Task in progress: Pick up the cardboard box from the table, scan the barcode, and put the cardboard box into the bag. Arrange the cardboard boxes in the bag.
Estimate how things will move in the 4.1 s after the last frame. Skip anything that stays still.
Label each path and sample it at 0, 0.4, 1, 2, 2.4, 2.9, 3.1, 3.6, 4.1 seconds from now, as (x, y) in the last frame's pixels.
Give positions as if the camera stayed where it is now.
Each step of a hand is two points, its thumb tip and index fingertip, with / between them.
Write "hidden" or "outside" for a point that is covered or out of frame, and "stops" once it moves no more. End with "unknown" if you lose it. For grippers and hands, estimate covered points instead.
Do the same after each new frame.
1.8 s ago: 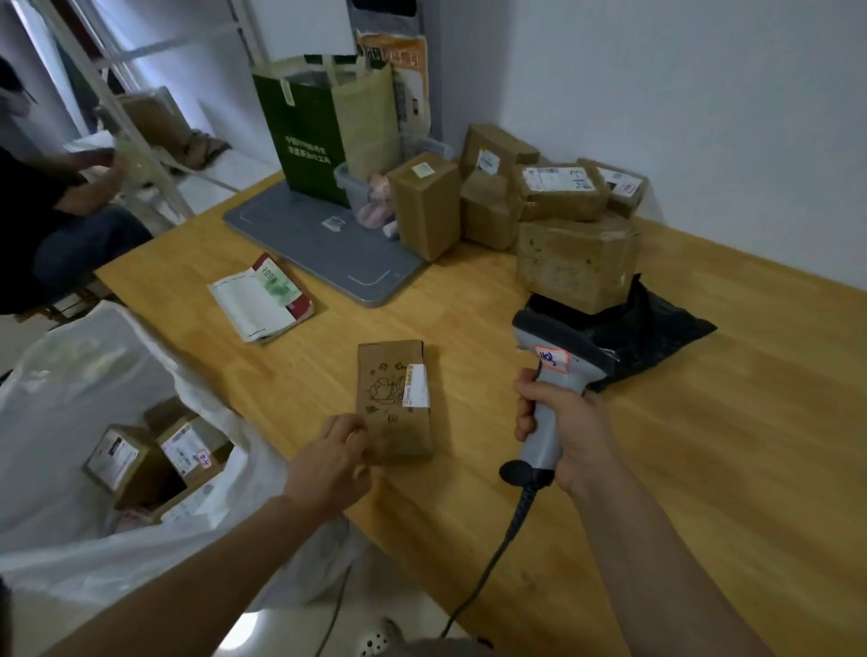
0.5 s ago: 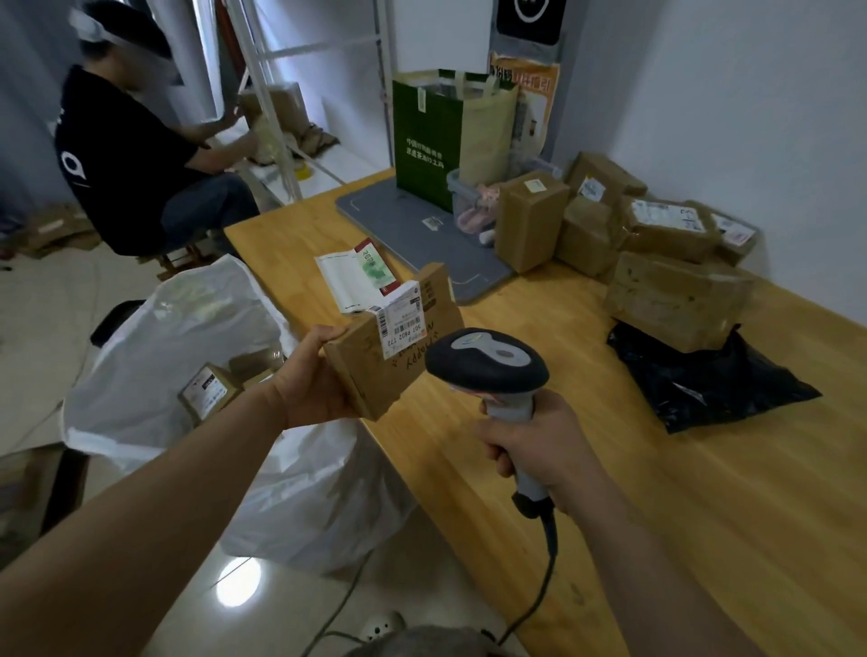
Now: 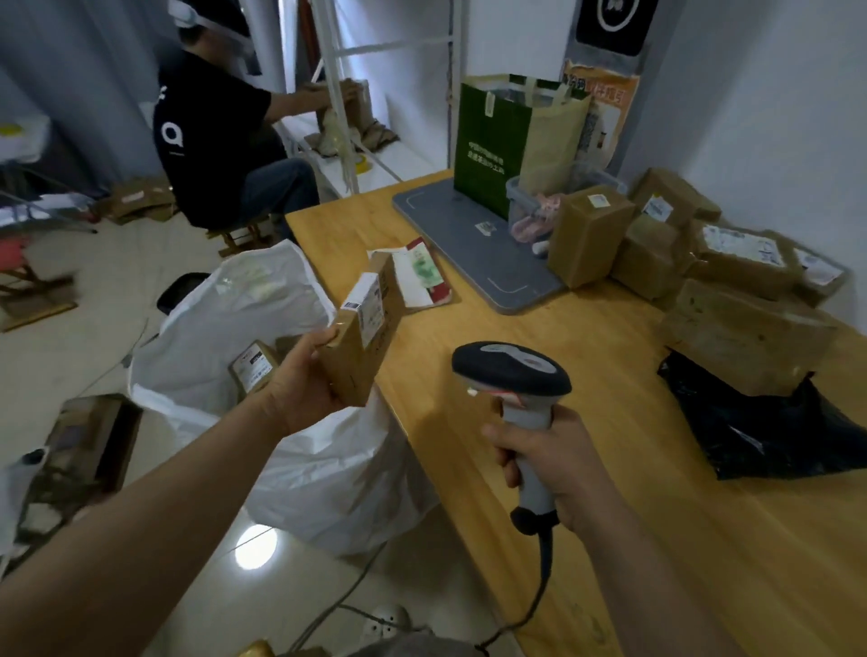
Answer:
gray and black barcode scanner: (524, 409) (391, 385) (250, 343) (221, 399) (237, 336) (297, 313) (290, 338) (274, 194) (258, 223)
flat cardboard box with doodle print: (363, 328) (214, 370) (200, 385) (200, 385) (200, 385) (200, 385) (200, 385) (200, 385) hidden
large white woven bag: (278, 400) (278, 400) (273, 362) (237, 338) (237, 334) (233, 350) (211, 380) (141, 302) (163, 333)
left hand: (347, 333)/(370, 338) (227, 344)/(229, 375) (161, 406)/(155, 411) (153, 397)/(152, 401) (162, 375)/(107, 353) (170, 363)/(163, 365) (149, 448)/(145, 446) (47, 328)/(33, 329) (57, 364)/(50, 369)
right hand: (484, 432)/(490, 429) (358, 413)/(366, 405) (234, 360)/(245, 350) (230, 410)/(235, 401) (231, 351)/(243, 341) (298, 332)/(302, 328) (280, 365)/(284, 349) (260, 217)/(258, 200) (249, 243)/(253, 231)

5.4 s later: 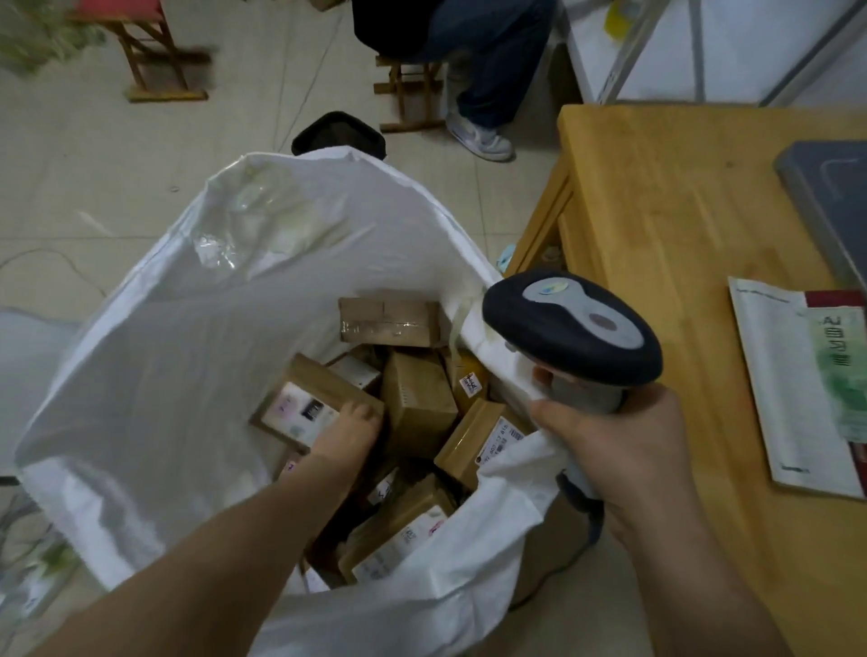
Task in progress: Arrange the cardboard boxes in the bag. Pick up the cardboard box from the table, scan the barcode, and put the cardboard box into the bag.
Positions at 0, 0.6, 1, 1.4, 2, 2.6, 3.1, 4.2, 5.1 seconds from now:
gray and black barcode scanner: (580, 377) (552, 375) (586, 359) (598, 358) (666, 372) outside hidden hidden outside
large white woven bag: (298, 400) (319, 422) (341, 445) (346, 481) (381, 489) (401, 631) outside stops
cardboard box with red-logo, black-square label: (316, 408) (338, 395) stops
left hand: (365, 442)/(380, 405) (183, 360)/(125, 276) (170, 332)/(156, 342) (155, 338)/(138, 366) (245, 340)/(179, 279) (739, 598)/(725, 461) unknown
right hand: (526, 402)/(565, 369) (514, 421)/(543, 382) (547, 409)/(574, 372) (569, 401)/(585, 374) (617, 416)/(649, 382) outside unknown

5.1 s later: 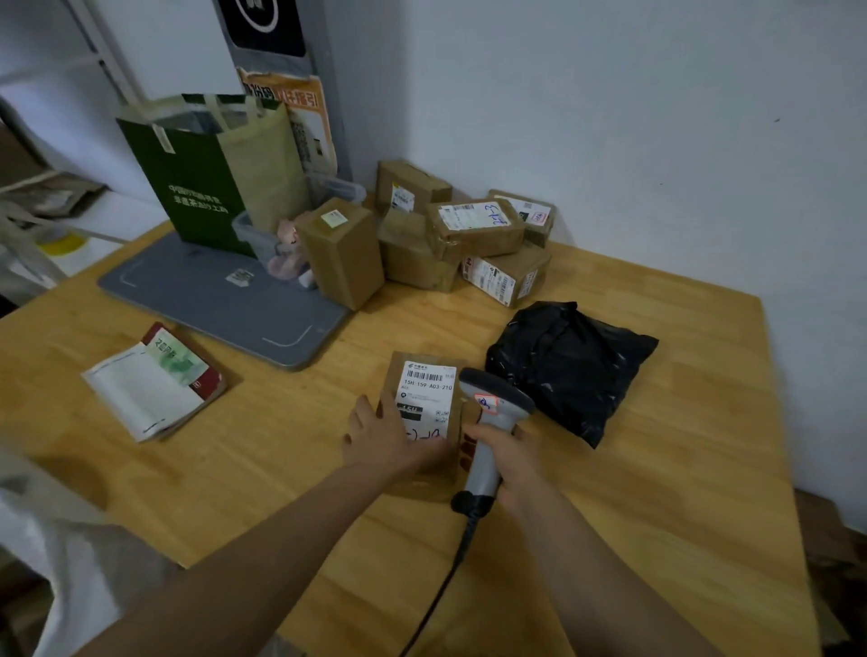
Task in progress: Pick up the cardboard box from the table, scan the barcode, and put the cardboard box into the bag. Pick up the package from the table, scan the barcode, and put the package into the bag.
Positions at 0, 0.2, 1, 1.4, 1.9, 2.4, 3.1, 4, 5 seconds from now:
gray and black barcode scanner: (490, 427) (492, 425) (433, 409) (418, 412) (412, 410) (348, 418) (192, 486) (615, 427) (595, 462)
large cardboard box marked 2-2-10: (420, 417) (423, 430) (341, 352) (323, 349) (316, 351) (242, 348) outside hidden hidden
black plastic mailer package: (572, 363) (572, 363) (572, 363) (572, 363) (572, 363) (572, 363) (572, 363) (562, 362) (422, 435)
left hand: (449, 437)/(382, 383) (409, 407)/(391, 411) (313, 398)/(291, 366) (292, 395)/(262, 363) (285, 397)/(257, 366) (204, 409)/(176, 394) outside (528, 421)/(545, 370) (356, 426)/(365, 434)
right hand: (459, 429)/(478, 425) (460, 432)/(477, 424) (393, 425)/(404, 445) (374, 441)/(387, 445) (368, 440)/(381, 434) (298, 451)/(319, 455) (149, 536)/(153, 524) (572, 425)/(582, 428) (552, 468)/(564, 467)

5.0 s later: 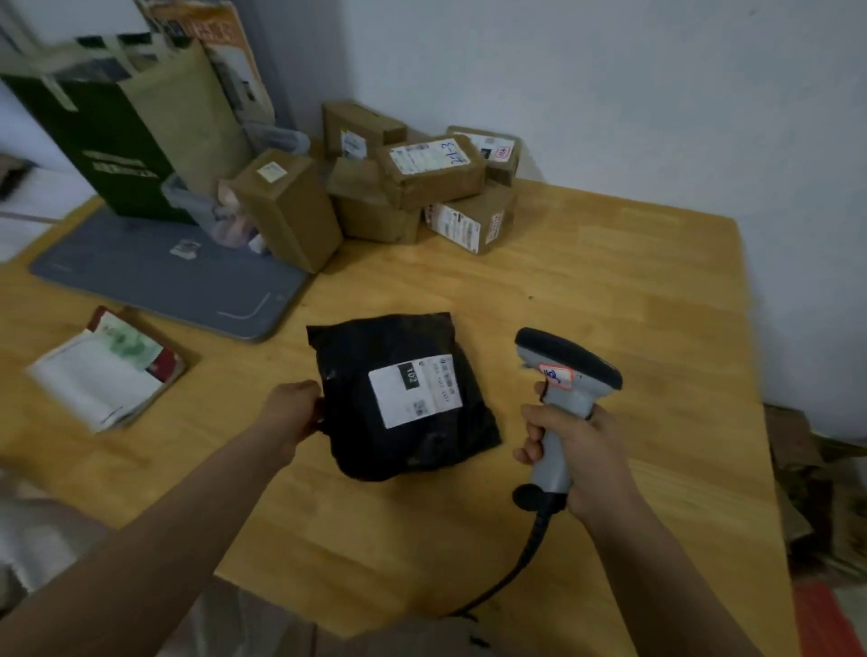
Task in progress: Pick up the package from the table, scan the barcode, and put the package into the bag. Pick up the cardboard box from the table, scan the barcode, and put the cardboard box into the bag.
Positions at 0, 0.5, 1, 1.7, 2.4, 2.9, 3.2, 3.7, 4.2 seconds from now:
gray and black barcode scanner: (562, 404) (538, 417) (506, 415) (479, 417) (469, 433) (451, 440) (350, 449) (120, 529) (196, 346)
black plastic mailer package: (400, 393) (384, 398) (401, 427) (360, 342) (326, 343) (305, 356) (136, 395) outside outside
left hand: (322, 392)/(333, 398) (405, 435)/(405, 392) (349, 352)/(324, 359) (288, 296)/(289, 294) (245, 300)/(243, 291) (217, 314)/(218, 310) (0, 423)/(4, 422) outside (72, 362)/(48, 356)
right hand: (520, 414)/(530, 412) (497, 428)/(507, 422) (473, 433)/(483, 432) (437, 443)/(447, 446) (426, 461)/(436, 458) (402, 469)/(421, 476) (307, 487)/(326, 493) (86, 588)/(106, 596) (155, 362)/(166, 360)

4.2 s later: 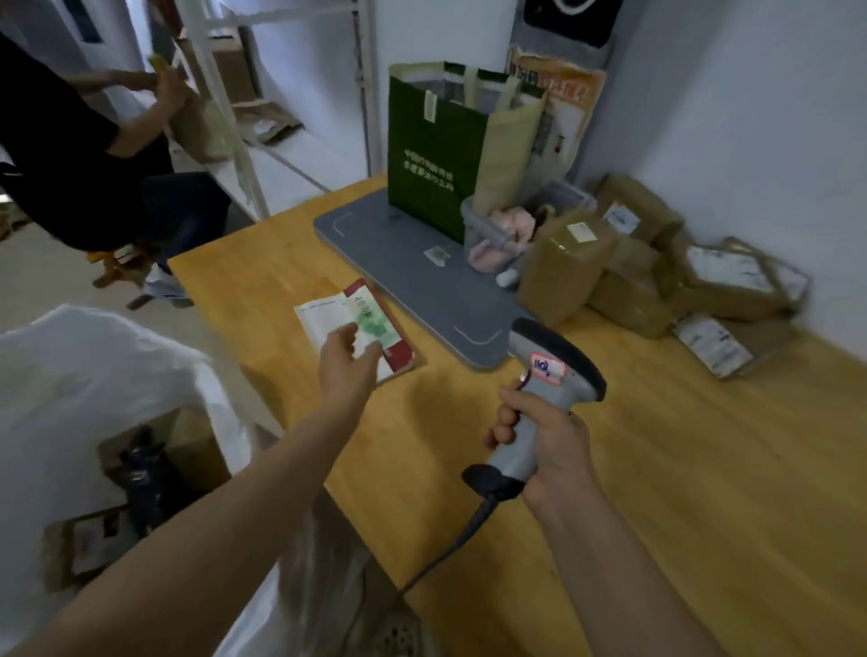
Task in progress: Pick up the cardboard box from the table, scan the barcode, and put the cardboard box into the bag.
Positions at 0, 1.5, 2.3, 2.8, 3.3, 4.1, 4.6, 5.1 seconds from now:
gray and black barcode scanner: (539, 400) (670, 467) (634, 442) (619, 456) (614, 456) (428, 459) (640, 397) (826, 405)
tall cardboard box with small white sticker: (565, 265) (555, 416) (531, 327) (500, 322) (495, 329) (92, 471) (181, 484) hidden
left hand: (374, 340)/(350, 323) (540, 396)/(501, 398) (504, 370)/(484, 347) (474, 362)/(456, 335) (463, 365)/(443, 336) (130, 471)/(120, 502) (501, 324)/(462, 289) (709, 306)/(686, 237)
right hand: (490, 394)/(507, 399) (636, 452)/(643, 453) (590, 439)/(594, 441) (570, 475)/(585, 485) (566, 476)/(581, 482) (389, 491)/(404, 492) (595, 379)/(604, 383) (773, 378)/(782, 379)

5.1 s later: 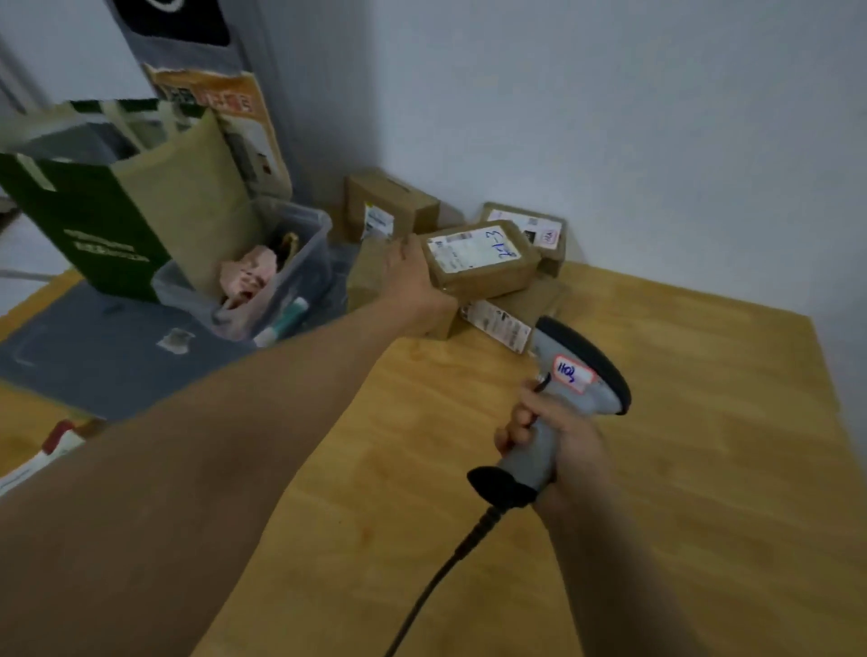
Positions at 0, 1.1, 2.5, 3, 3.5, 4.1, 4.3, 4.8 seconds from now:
gray and black barcode scanner: (558, 404) (424, 589) outside outside outside (530, 415) (521, 401) (527, 410)
taped cardboard box marked 2-1-3: (477, 260) (329, 450) outside outside outside hidden hidden hidden
yellow-taped cardboard box marked 2-1-4: (386, 287) (386, 287) (386, 287) (386, 287) (386, 287) (386, 287) (407, 286) (412, 324)
left hand: (461, 302)/(415, 233) (305, 495)/(271, 398) outside outside outside (408, 376)/(378, 315) (415, 331)/(405, 260) (430, 343)/(438, 273)
right hand: (506, 391)/(514, 388) (375, 619)/outside outside outside outside (472, 397)/(485, 402) (472, 395)/(483, 390) (481, 410)/(486, 403)

